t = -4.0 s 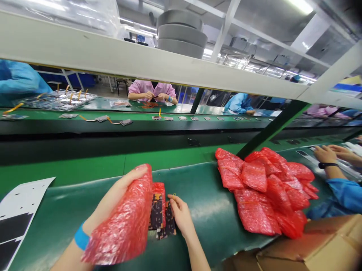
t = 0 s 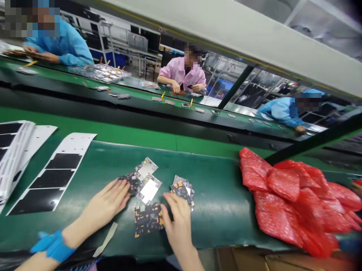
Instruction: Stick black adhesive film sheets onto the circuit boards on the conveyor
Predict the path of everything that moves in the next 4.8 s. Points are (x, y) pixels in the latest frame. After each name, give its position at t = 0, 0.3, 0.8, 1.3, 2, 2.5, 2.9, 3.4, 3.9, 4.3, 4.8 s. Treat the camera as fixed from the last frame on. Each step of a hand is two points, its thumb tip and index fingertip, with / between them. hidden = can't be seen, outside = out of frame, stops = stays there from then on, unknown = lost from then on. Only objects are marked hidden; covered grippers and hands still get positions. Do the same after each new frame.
circuit board: (130, 183) (110, 187) (110, 187) (110, 187) (110, 187) (110, 187) (110, 187) (114, 190) (112, 202) (105, 187) (141, 154)
circuit board: (147, 169) (147, 169) (147, 169) (147, 169) (147, 169) (154, 166) (148, 163) (140, 167) (139, 171) stops
circuit board: (149, 189) (149, 189) (156, 185) (150, 187) (143, 182) (140, 194) (142, 187) (139, 193) stops
circuit board: (183, 191) (185, 191) (186, 196) (188, 198) stops
left hand: (125, 195)/(128, 188) (104, 175)/(99, 166) (151, 194)/(158, 189) (145, 201)/(156, 194) (140, 199)/(141, 188) (143, 212)/(143, 194) (142, 223)/(151, 198) (114, 196)/(117, 182) (109, 205)/(112, 199) (111, 211)/(105, 192) (138, 150)/(135, 145)
right hand: (166, 206)/(165, 195) (185, 207)/(179, 191) (193, 202)/(186, 184) (169, 201)/(161, 187) (149, 178)/(149, 188) (145, 172)/(147, 163) (159, 155)/(154, 153) (147, 177)/(139, 170) (125, 193)/(124, 182) (106, 195)/(113, 192) (185, 206)/(182, 186)

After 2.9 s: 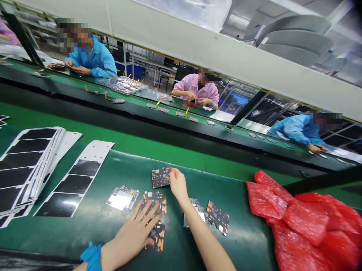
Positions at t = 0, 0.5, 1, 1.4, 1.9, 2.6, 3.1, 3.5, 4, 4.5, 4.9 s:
circuit board: (122, 199) (126, 201) (125, 214) (120, 198) (153, 166) (157, 169) stops
circuit board: (162, 178) (154, 181) (154, 186) stops
circuit board: (199, 216) (199, 216) (199, 216) (199, 216) (200, 221) (181, 178) (180, 168) (179, 175) stops
circuit board: (193, 206) (193, 206) (193, 206) (193, 206) (193, 206) (193, 206) (193, 206) (194, 212) (199, 193) (184, 181) (181, 195)
left hand: (150, 240)/(162, 215) (128, 209)/(130, 194) (122, 218)/(125, 211) (125, 226)/(121, 205) (152, 163)/(150, 156) (167, 183)/(170, 171) (177, 175)/(176, 179) (178, 186)/(181, 179) (179, 189)/(180, 180) (181, 187)/(181, 190) (170, 195)/(166, 202)
right hand: (173, 170)/(167, 167) (159, 192)/(152, 183) (138, 207)/(137, 195) (121, 206)/(127, 204) (196, 230)/(194, 206) (186, 170)/(187, 168) (184, 168)/(184, 163) (186, 207)/(183, 185) (207, 188)/(198, 192) (193, 186)/(191, 181) (184, 186)/(182, 185)

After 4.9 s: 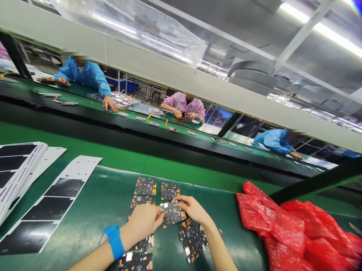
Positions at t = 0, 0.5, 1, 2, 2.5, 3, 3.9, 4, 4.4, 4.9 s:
circuit board: (190, 241) (189, 238) (182, 252) (174, 235) stops
circuit board: (206, 236) (206, 236) (206, 236) outside hidden hidden hidden hidden hidden outside
red bubble wrap packet: hidden hidden hidden (258, 211) (258, 211) (248, 208) (189, 246) (190, 247) (196, 262) (200, 231)
yellow rubber band: hidden hidden hidden hidden hidden hidden (188, 227) (192, 219) hidden hidden
left hand: (161, 214)/(156, 223) (173, 233)/(174, 218) (174, 270)/(174, 245) outside/(172, 242) unknown
right hand: (176, 202)/(174, 202) (185, 248)/(187, 231) (181, 260)/(176, 241) outside/(209, 269) (247, 239)/(242, 238) (250, 202)/(251, 200) (197, 233)/(193, 233) (201, 221)/(198, 222) (200, 204)/(196, 207) (227, 215)/(223, 209)

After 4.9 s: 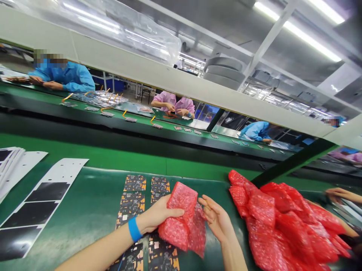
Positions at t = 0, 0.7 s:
red bubble wrap packet: (182, 217) (210, 209)
left hand: (185, 214)/(186, 205) (196, 193)/(192, 190)

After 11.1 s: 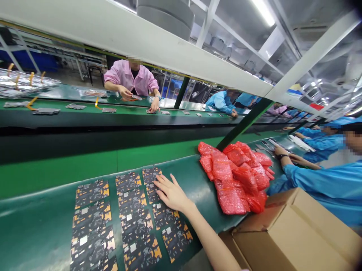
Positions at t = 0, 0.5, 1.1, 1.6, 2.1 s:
red bubble wrap packet: (222, 167) (219, 167) (123, 259) outside outside
yellow rubber band: hidden hidden hidden (100, 239) outside
right hand: (159, 191)/(153, 184) (216, 162)/(220, 158) (149, 221)/(144, 219) (105, 235)/(102, 242) outside

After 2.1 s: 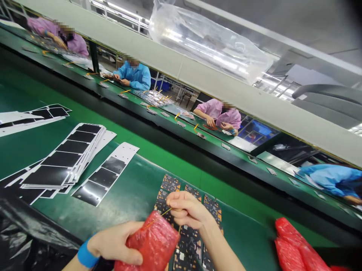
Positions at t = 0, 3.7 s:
left hand: (143, 269)/(156, 252) (120, 200)/(132, 198)
right hand: (168, 206)/(169, 208) (160, 172)/(163, 168)

